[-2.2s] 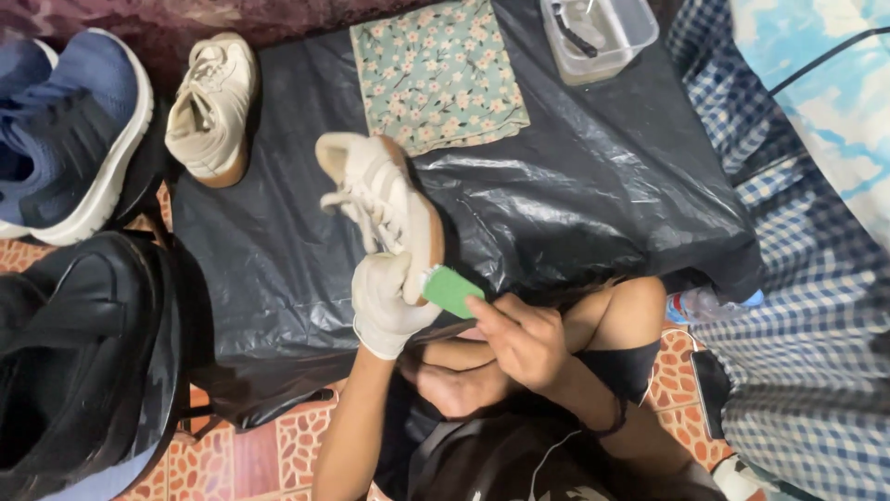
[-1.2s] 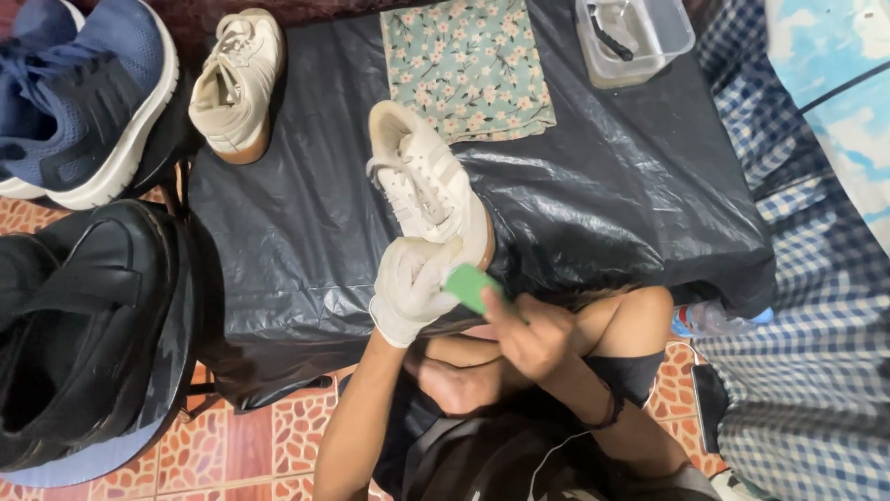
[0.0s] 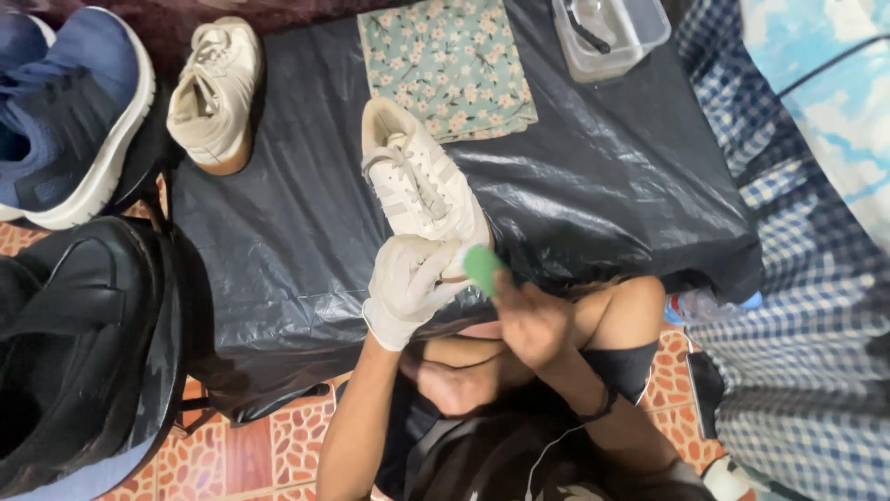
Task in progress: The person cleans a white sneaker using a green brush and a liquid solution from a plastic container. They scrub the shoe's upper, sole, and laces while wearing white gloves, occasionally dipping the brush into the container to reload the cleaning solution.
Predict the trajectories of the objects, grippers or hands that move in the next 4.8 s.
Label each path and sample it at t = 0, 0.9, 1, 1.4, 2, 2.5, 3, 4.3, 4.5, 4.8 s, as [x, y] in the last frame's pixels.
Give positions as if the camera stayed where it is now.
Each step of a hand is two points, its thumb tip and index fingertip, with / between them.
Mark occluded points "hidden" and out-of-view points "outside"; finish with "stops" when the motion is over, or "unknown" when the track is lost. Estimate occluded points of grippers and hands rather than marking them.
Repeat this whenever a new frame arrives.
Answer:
white sneaker with gum sole: [426, 188] [423, 183] [419, 181] [423, 180] [426, 177] [426, 178] [423, 180] [453, 182] [454, 181] [469, 191]
green scrub brush: [488, 274] [485, 274] [503, 255] [500, 260] [474, 285] [467, 290] [451, 297] [523, 282] [554, 267] [564, 271]
left hand: [471, 261]/[459, 243] [469, 256]/[455, 246] [471, 253]/[452, 239] [477, 255]/[457, 237] [470, 254]/[454, 245] [469, 255]/[455, 247] [443, 242]/[437, 270] [526, 247]/[501, 251] [521, 279]/[518, 242] [472, 267]/[502, 178]
right hand: [486, 306]/[492, 273] [497, 294]/[492, 274] [507, 274]/[509, 252] [504, 283]/[505, 258] [484, 305]/[479, 281] [475, 306]/[468, 286] [459, 318]/[452, 296] [525, 305]/[528, 279] [560, 293]/[565, 263] [569, 299]/[575, 270]

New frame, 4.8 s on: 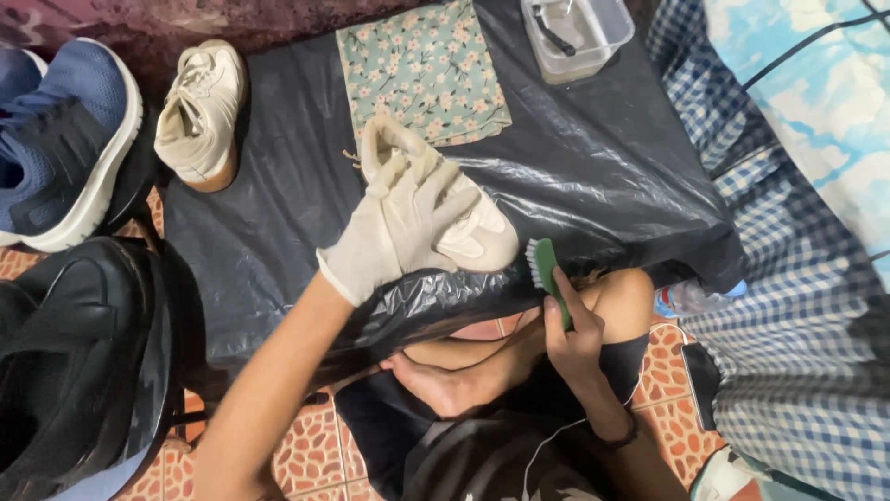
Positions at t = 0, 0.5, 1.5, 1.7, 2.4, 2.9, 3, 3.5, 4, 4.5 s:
white sneaker with gum sole: [448, 202] [440, 204] [429, 231] stops
green scrub brush: [548, 274] [558, 272] [542, 249] [497, 254] [510, 247] [547, 227] [527, 236] [473, 259] [418, 276] [547, 231]
left hand: [456, 275]/[478, 188] [443, 266]/[415, 181] [434, 197]/[429, 193] stops
right hand: [554, 302]/[558, 272] [565, 299]/[568, 270] [550, 279]/[553, 244] [503, 291]/[500, 255] [515, 287]/[518, 249] [553, 257]/[555, 221] [530, 274]/[536, 236] [493, 288]/[480, 254] [434, 306]/[424, 275] [552, 262]/[557, 232]

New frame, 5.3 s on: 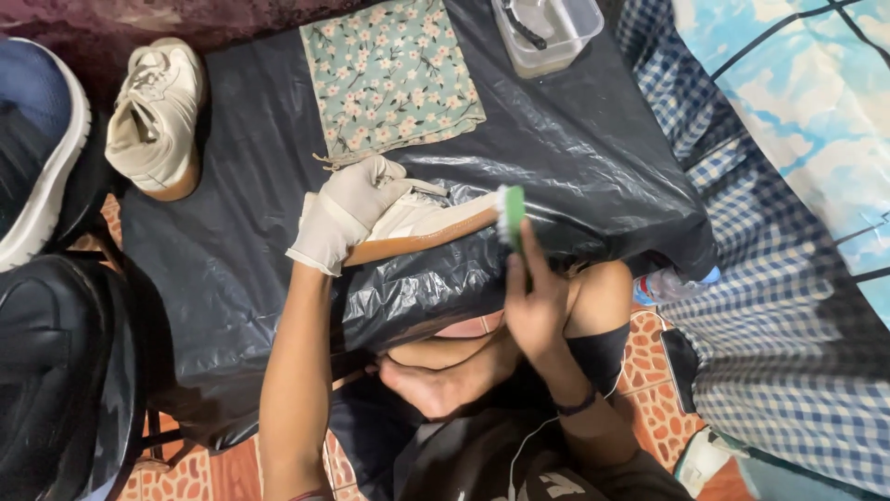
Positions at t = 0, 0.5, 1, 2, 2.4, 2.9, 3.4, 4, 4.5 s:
green scrub brush: [513, 225] [521, 216] [447, 250] [512, 216] [444, 253] [598, 90] [565, 27] outside [584, 4]
right hand: [514, 260]/[523, 223] [528, 246]/[529, 210] [460, 282]/[457, 249] [519, 249]/[522, 212] [461, 285]/[452, 252] [608, 132]/[613, 95] [591, 10]/[580, 4] [617, 6]/outside [626, 48]/[607, 3]

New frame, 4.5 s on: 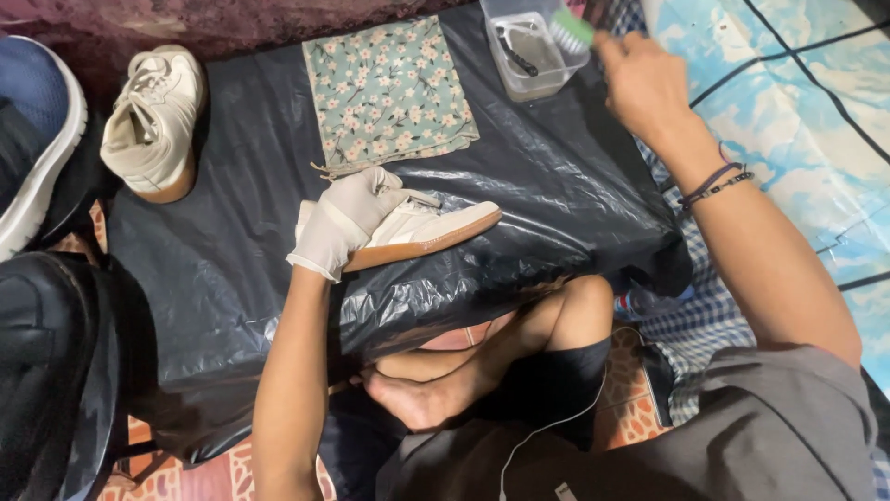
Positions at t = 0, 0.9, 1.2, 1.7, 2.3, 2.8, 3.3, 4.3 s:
green scrub brush: [578, 33] [584, 42] [589, 25] [576, 42] [593, 11] [589, 9] [576, 48] [515, 226]
right hand: [616, 75]/[600, 34] [622, 75]/[610, 43] [618, 81]/[613, 33] [611, 90]/[599, 47] [623, 69]/[617, 21] [622, 62]/[614, 28] [617, 79]/[601, 52] [532, 278]/[527, 236]

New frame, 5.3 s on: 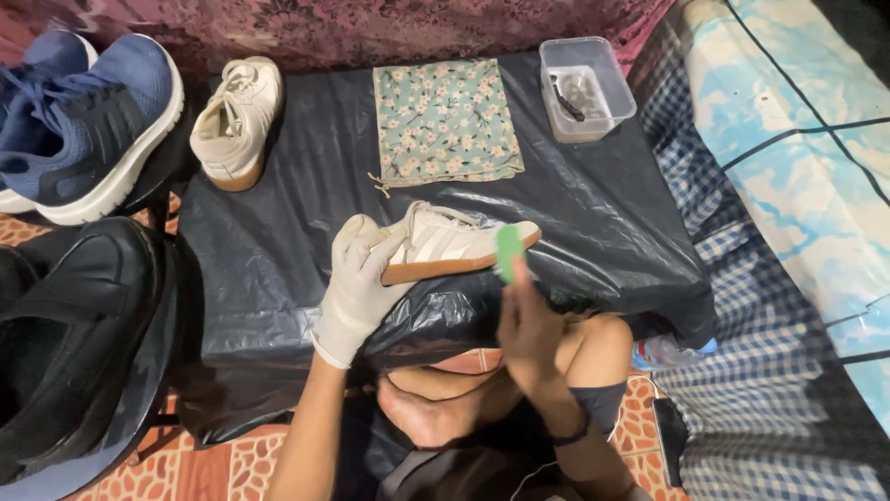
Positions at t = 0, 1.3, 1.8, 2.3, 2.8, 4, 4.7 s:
green scrub brush: [510, 260] [410, 323] [470, 273] [534, 230] [504, 249] [432, 309] [414, 299]
left hand: [427, 268]/[408, 230] [425, 284]/[384, 241] [430, 282]/[375, 238] [437, 290]/[377, 242] [435, 292]/[377, 243] [429, 283]/[378, 246] [412, 296]/[384, 246]
right hand: [511, 293]/[513, 260] [424, 354]/[410, 325] [476, 315]/[476, 300] [539, 262]/[541, 230] [516, 285]/[520, 261] [445, 338]/[432, 309] [437, 331]/[433, 297]

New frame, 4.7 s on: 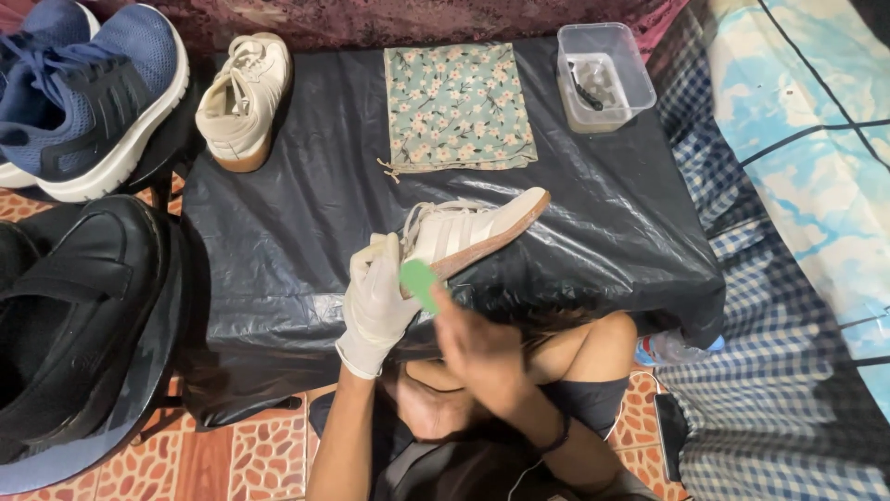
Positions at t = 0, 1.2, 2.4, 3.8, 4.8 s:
green scrub brush: [423, 288] [412, 299] [540, 224] [414, 303] [503, 252]
left hand: [420, 285]/[394, 233] [419, 288]/[385, 230] [443, 282]/[369, 230] [429, 277]/[370, 236] [451, 282]/[418, 249]
right hand: [445, 320]/[442, 286] [430, 329]/[427, 293] [544, 254]/[549, 220] [429, 337]/[422, 302] [506, 286]/[512, 255]

